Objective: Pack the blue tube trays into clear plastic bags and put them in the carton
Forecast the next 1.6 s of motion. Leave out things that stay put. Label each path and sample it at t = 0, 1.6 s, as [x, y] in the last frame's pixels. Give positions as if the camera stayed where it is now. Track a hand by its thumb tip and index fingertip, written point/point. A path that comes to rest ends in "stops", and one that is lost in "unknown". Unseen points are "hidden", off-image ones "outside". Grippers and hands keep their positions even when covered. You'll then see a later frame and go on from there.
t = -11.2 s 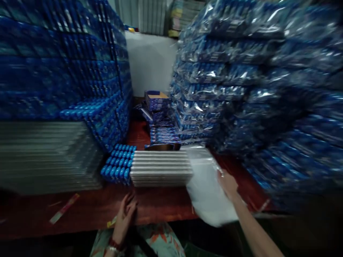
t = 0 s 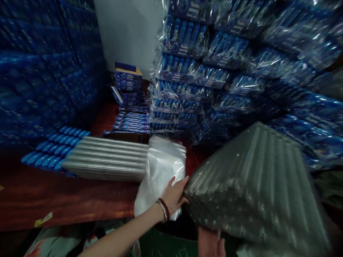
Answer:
tall stack of clear ribbed trays: [257, 187] [249, 184]
left hand: [190, 199]/[191, 176] [155, 141]/[152, 143]
right hand: [211, 225]/[213, 210] [191, 203]/[201, 203]

